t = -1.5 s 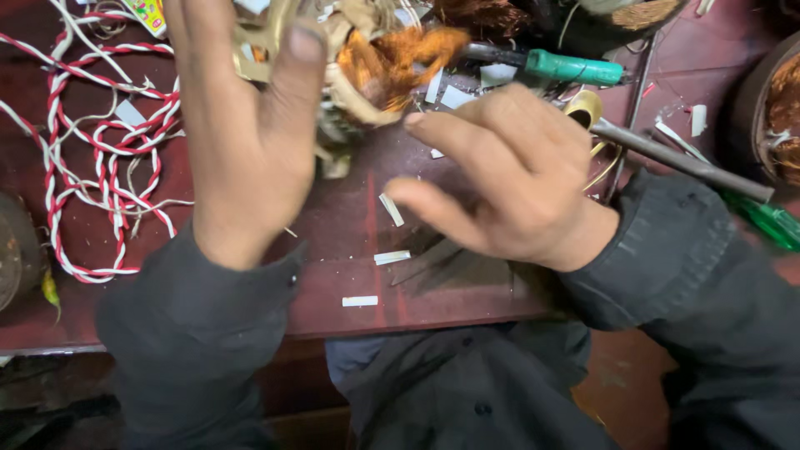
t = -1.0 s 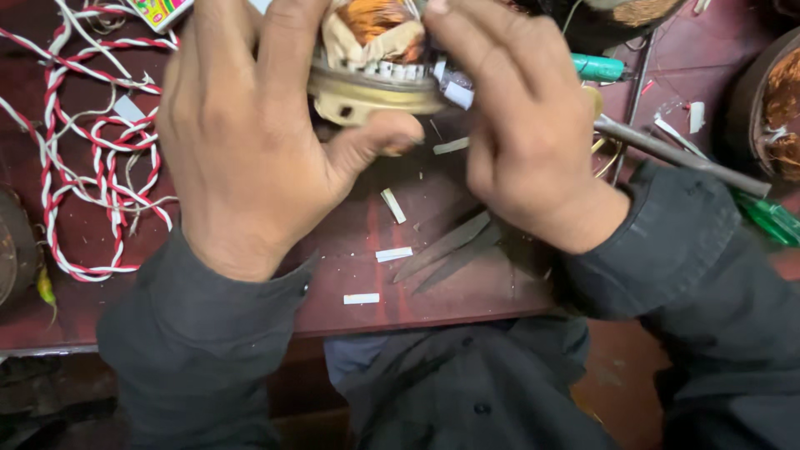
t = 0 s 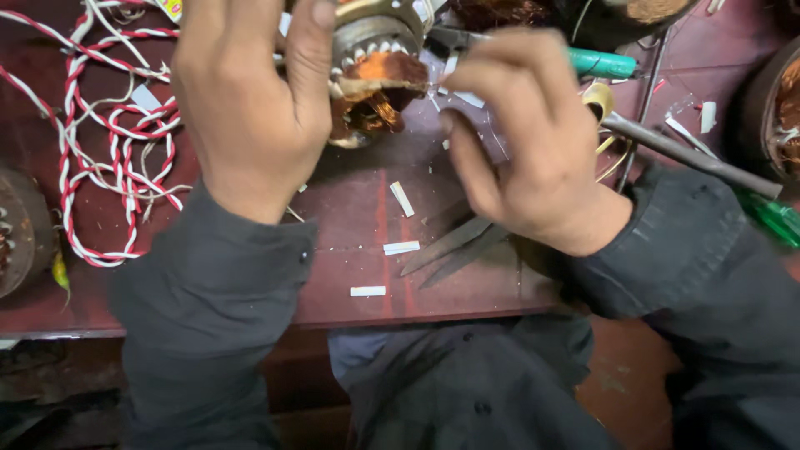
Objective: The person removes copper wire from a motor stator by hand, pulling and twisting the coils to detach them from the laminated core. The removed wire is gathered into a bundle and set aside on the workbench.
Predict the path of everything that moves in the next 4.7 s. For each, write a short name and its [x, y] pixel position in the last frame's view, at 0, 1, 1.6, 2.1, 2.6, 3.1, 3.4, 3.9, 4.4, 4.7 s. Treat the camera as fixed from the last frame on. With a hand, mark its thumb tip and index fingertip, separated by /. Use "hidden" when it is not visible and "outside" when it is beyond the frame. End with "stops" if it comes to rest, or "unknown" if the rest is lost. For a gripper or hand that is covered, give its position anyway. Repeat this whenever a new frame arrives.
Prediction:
motor stator with brass-coloured frame: [372, 56] [379, 62] [390, 67] [403, 70] [404, 69] [405, 72] [410, 72] [408, 69] [398, 64] [379, 64]
bundle of copper wire: [375, 115] [391, 98] [395, 110] [398, 121] [387, 125] [409, 123] [409, 124] [419, 119] [416, 128] [414, 133]
left hand: [302, 19]/[297, 3] [341, 12]/[333, 28] [364, 63]/[358, 24] [354, 52]/[354, 8] [369, 50]/[359, 13] [376, 46]/[367, 11] [385, 45]/[368, 21] [378, 33]/[364, 7] [431, 98]/[367, 2] [378, 69]/[344, 4]
right hand: [454, 110]/[450, 71] [418, 121]/[447, 122] [401, 158]/[418, 149] [416, 132]/[429, 127] [397, 145]/[414, 135] [416, 142]/[422, 116] [407, 137]/[422, 130] [430, 132]/[438, 109] [424, 123]/[408, 137] [444, 169]/[424, 155]

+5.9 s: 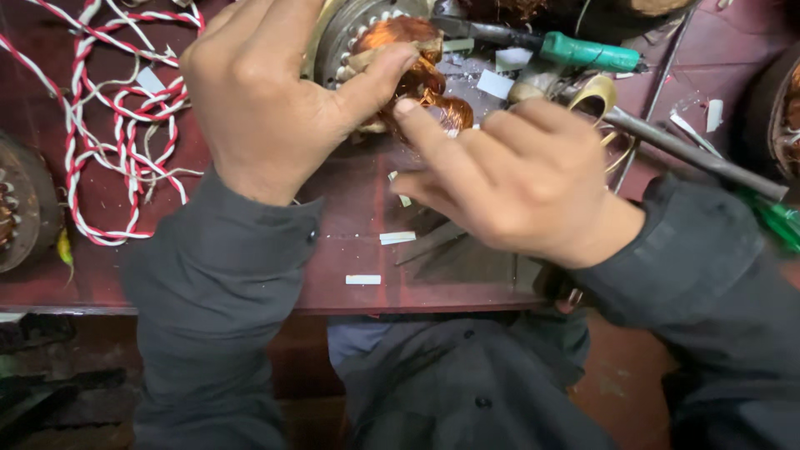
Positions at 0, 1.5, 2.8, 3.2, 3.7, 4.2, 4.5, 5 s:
motor stator with brass-coloured frame: [375, 53] [364, 45] [384, 44] [406, 57] [411, 66] [373, 48] [381, 51] [371, 52]
bundle of copper wire: [438, 109] [490, 104] [518, 92] [539, 84] [542, 97] [497, 69] [513, 105] [485, 69]
left hand: [383, 62]/[337, 5] [396, 56]/[329, 1] [403, 45]/outside [435, 69]/outside [453, 93]/[406, 1] [400, 46]/outside [406, 64]/[367, 0] [392, 28]/outside
right hand: [409, 171]/[417, 106] [508, 136]/[572, 59] [437, 138]/[406, 74] [449, 128]/[449, 106] [421, 125]/[433, 117] [474, 133]/[467, 105] [418, 140]/[406, 84] [546, 90]/[527, 78]

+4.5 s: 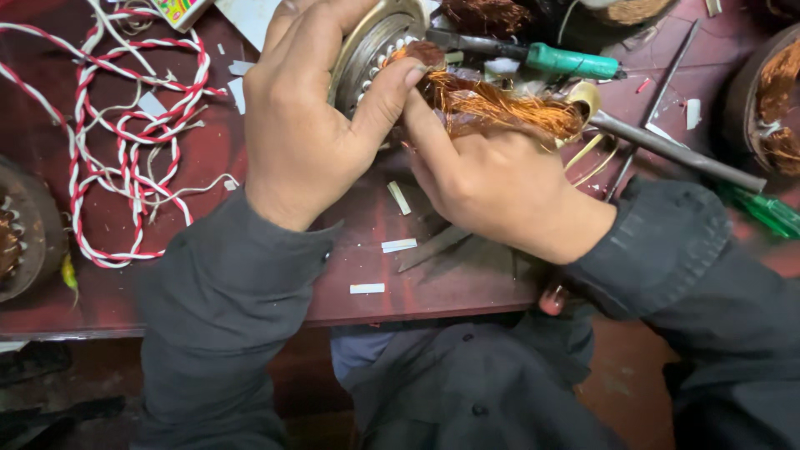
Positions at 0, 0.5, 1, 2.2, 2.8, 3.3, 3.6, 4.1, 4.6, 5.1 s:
motor stator with brass-coloured frame: [381, 60] [372, 62] [385, 80] [394, 82] [390, 81] [396, 80] [394, 78] [394, 89] [397, 99] [398, 97]
bundle of copper wire: [502, 106] [476, 72] [509, 119] [518, 122] [539, 78] [517, 117] [514, 110] [513, 106] [534, 88] [524, 116]
left hand: [404, 71]/[368, 15] [390, 40]/[351, 13] [403, 94]/[386, 32] [411, 121]/outside [403, 143]/[373, 28] [402, 99]/[381, 2] [390, 83]/outside [387, 94]/[384, 4] [386, 104]/[386, 15] [390, 98]/[395, 11]
right hand: [416, 143]/[404, 91] [531, 88]/[514, 78] [435, 159]/[396, 112] [450, 176]/[416, 134] [480, 121]/[472, 108] [443, 167]/[407, 136] [428, 155]/[415, 119] [426, 172]/[428, 140] [459, 171]/[442, 169] [421, 163]/[428, 148]

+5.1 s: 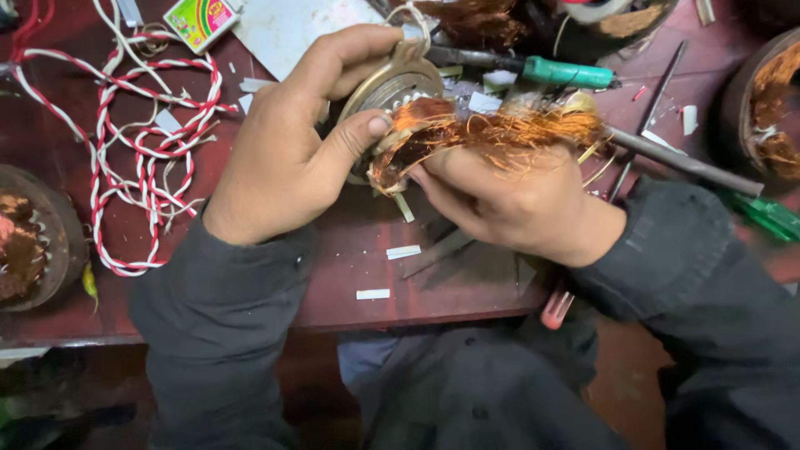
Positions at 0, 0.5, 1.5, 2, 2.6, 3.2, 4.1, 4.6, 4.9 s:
motor stator with brass-coloured frame: [394, 115] [394, 116] [408, 102] [396, 114] [404, 106] [397, 114] [395, 113] [397, 112] [401, 114]
bundle of copper wire: [519, 130] [522, 106] [525, 120] [520, 109] [523, 110] [495, 87] [520, 137] [518, 107] [517, 147]
left hand: [386, 116]/[389, 34] [379, 116]/[381, 32] [404, 106]/[398, 40] [420, 147]/[392, 56] [414, 125]/[388, 56] [406, 118]/[391, 53] [423, 153]/[393, 68] [418, 148]/[387, 72] [416, 147]/[394, 66]
right hand: [419, 176]/[425, 163] [463, 173]/[460, 152] [442, 158]/[422, 118] [505, 179]/[500, 166] [449, 163]/[427, 137] [549, 79]/[549, 77] [437, 171]/[427, 137] [546, 157]/[543, 153] [446, 214]/[415, 173]

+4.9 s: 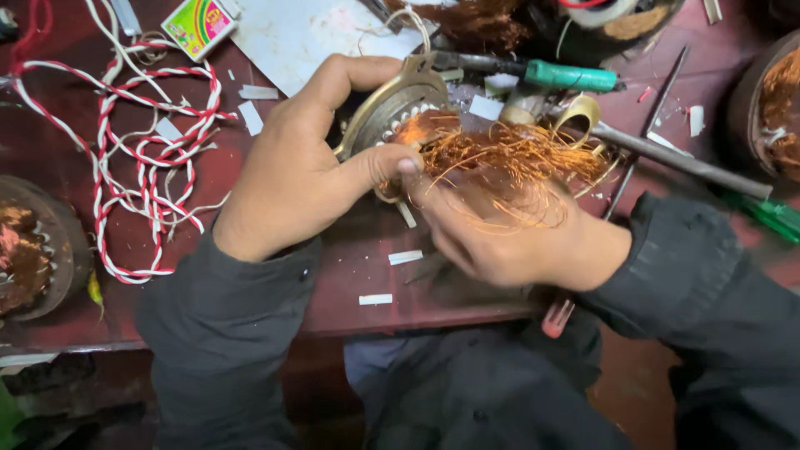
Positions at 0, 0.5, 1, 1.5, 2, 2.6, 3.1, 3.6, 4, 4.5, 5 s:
motor stator with brass-coloured frame: [400, 125] [391, 121] [394, 125] [390, 122] [373, 113] [372, 114] [376, 110] [357, 103] [355, 108] [354, 109] [359, 104]
bundle of copper wire: [515, 156] [510, 140] [508, 138] [517, 140] [499, 80] [493, 92] [494, 50] [466, 107] [465, 113] [474, 104] [502, 110]
left hand: [415, 158]/[392, 78] [413, 156]/[386, 73] [413, 144]/[383, 75] [414, 148]/[381, 79] [381, 104]/[354, 52] [387, 114]/[356, 52] [379, 102]/[349, 41] [367, 89]/[333, 52] [378, 97]/[344, 45] [366, 102]/[333, 53] [378, 110]/[345, 49]
right hand: [445, 222]/[414, 183] [449, 228]/[439, 225] [394, 228]/[398, 145] [425, 213]/[404, 177] [602, 183]/[549, 158] [453, 244]/[416, 232] [511, 96]/[512, 72] [512, 178]/[481, 174] [530, 146]/[561, 113] [463, 153]/[413, 116] [534, 79]/[557, 45]

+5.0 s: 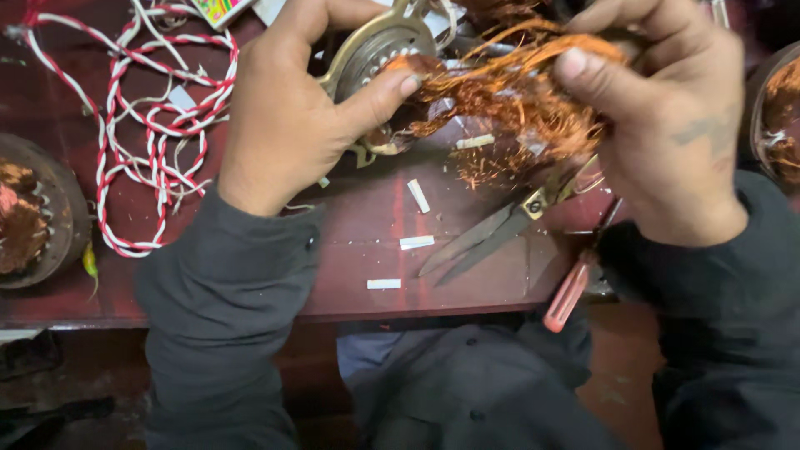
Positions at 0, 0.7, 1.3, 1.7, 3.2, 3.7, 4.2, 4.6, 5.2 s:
motor stator with brass-coloured frame: [385, 75] [382, 71] [390, 72] [391, 69] [402, 72] [401, 104] [395, 101] [412, 116] [424, 133]
bundle of copper wire: [525, 90] [522, 88] [535, 69] [530, 85] [534, 54] [537, 51] [539, 46] [549, 39] [562, 41]
left hand: [404, 82]/[375, 18] [414, 72]/[369, 15] [427, 68]/[383, 7] [419, 74]/[375, 21] [430, 79]/[381, 39] [339, 91]/[352, 63] [332, 134]/[327, 138] [346, 158]/[358, 141] [385, 147]/[394, 159]
right hand: [560, 60]/[584, 27] [458, 162]/[417, 115] [492, 126]/[454, 97] [437, 142]/[439, 114] [434, 125]/[443, 124] [448, 132]/[462, 127] [453, 140]/[459, 121] [477, 139]/[471, 122] [475, 146]/[477, 126]

